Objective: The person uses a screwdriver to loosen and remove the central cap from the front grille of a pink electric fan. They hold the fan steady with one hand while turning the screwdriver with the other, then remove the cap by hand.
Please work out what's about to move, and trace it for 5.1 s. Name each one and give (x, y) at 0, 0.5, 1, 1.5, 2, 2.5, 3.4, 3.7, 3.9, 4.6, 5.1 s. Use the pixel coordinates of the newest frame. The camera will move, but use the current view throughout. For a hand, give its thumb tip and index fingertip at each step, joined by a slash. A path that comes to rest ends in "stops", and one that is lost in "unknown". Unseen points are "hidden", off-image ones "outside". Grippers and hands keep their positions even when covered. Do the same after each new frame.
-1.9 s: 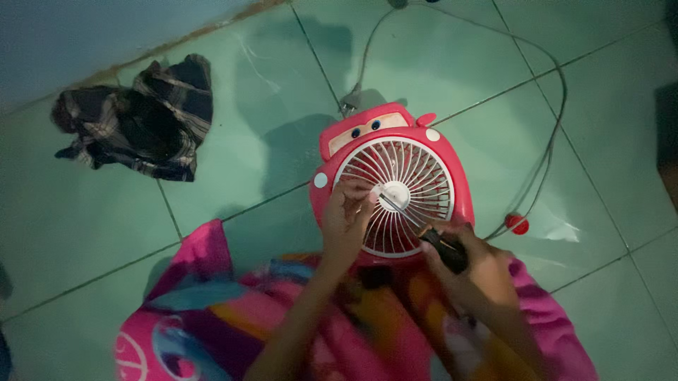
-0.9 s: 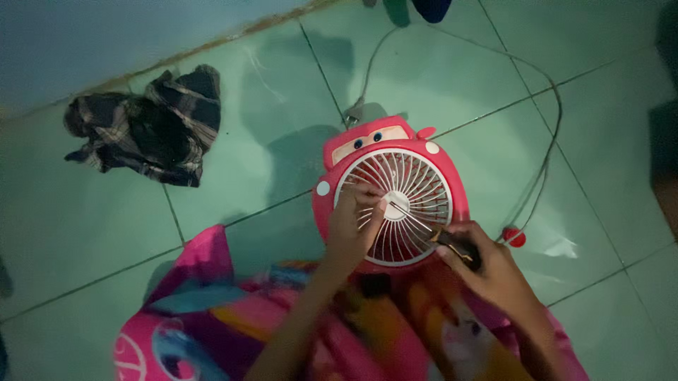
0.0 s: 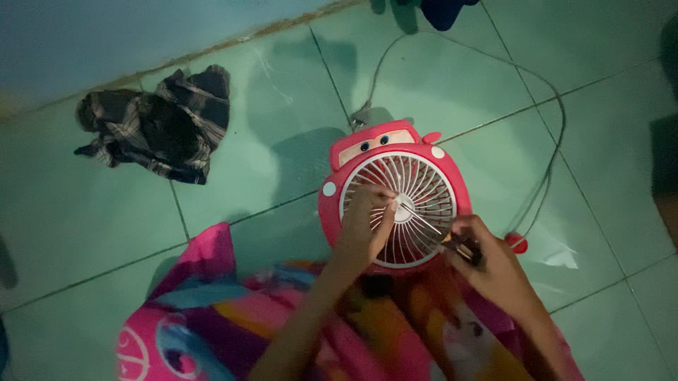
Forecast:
black-handled screwdriver: (449, 239) (441, 243) (436, 245) (433, 250) (438, 249) (437, 251) (432, 259) stops
small white cap: (396, 201) (391, 202) (388, 207) (390, 206) (390, 207) (382, 213) hidden hidden hidden hidden hidden
left hand: (393, 208)/(390, 198) (388, 205)/(382, 201) (386, 210)/(379, 203) (387, 214)/(378, 205) (373, 208)/(373, 204) (373, 207)/(391, 207) (365, 203)/(374, 206) (374, 204)/(393, 209) (379, 214)/(397, 218) (385, 212)/(403, 215) (394, 215)/(410, 223)
right hand: (444, 253)/(454, 228) (438, 253)/(448, 231) (426, 259)/(434, 232) (427, 258)/(434, 238) (428, 257)/(435, 252) (426, 258)/(431, 243) (423, 267)/(424, 252) (421, 265)/(423, 250) (420, 266)/(421, 253) (419, 267)/(417, 257) (424, 264)/(415, 259)

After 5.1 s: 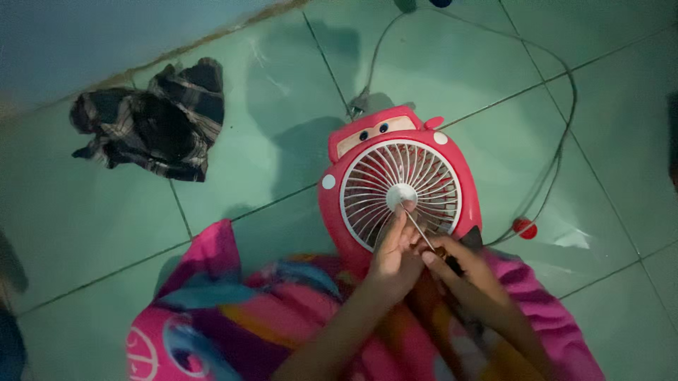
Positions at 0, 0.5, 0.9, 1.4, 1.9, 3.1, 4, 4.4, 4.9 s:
black-handled screwdriver: (436, 253) (436, 260) (443, 260) (513, 194) (487, 184) stops
small white cap: hidden hidden hidden hidden hidden hidden hidden (422, 230) (547, 208)
small red cap: (525, 229) (525, 229) (525, 229) hidden hidden (516, 191) stops
left hand: (396, 208)/(413, 216) (398, 210)/(415, 214) (409, 208)/(427, 206) (337, 188)/(351, 192) (390, 211)/(393, 211) (394, 215)/(399, 223) (425, 247)/(424, 235) (441, 262)/(443, 250) (415, 259)/(406, 245)
right hand: (428, 258)/(419, 252) (431, 261)/(419, 262) (447, 254)/(424, 265) (517, 179)/(508, 175) (517, 188)/(530, 181) (516, 187)/(519, 194) (413, 256)/(408, 242) (430, 251)/(437, 233) (549, 209)/(549, 201)

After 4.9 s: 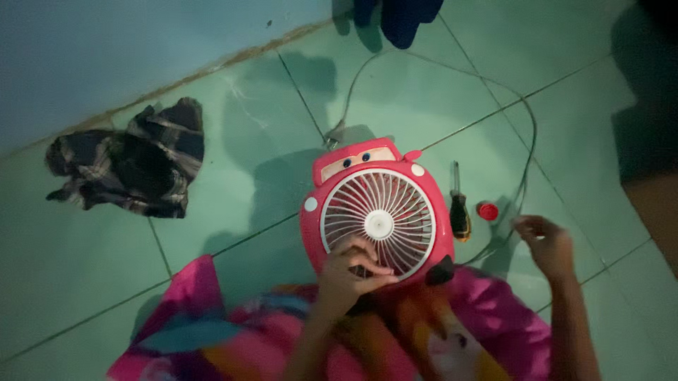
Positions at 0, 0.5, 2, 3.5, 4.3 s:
small white cap: (516, 224) (514, 215) hidden (486, 232) (486, 232)
left hand: (395, 284)/(385, 271) (382, 273)/(368, 267) (352, 245)/(348, 235) (357, 240)/(347, 230) (377, 240)/(370, 218)
right hand: (517, 225)/(517, 218) (507, 218)/(519, 206) (496, 219)/(499, 215) (391, 236)/(384, 222) (423, 225)/(424, 218)

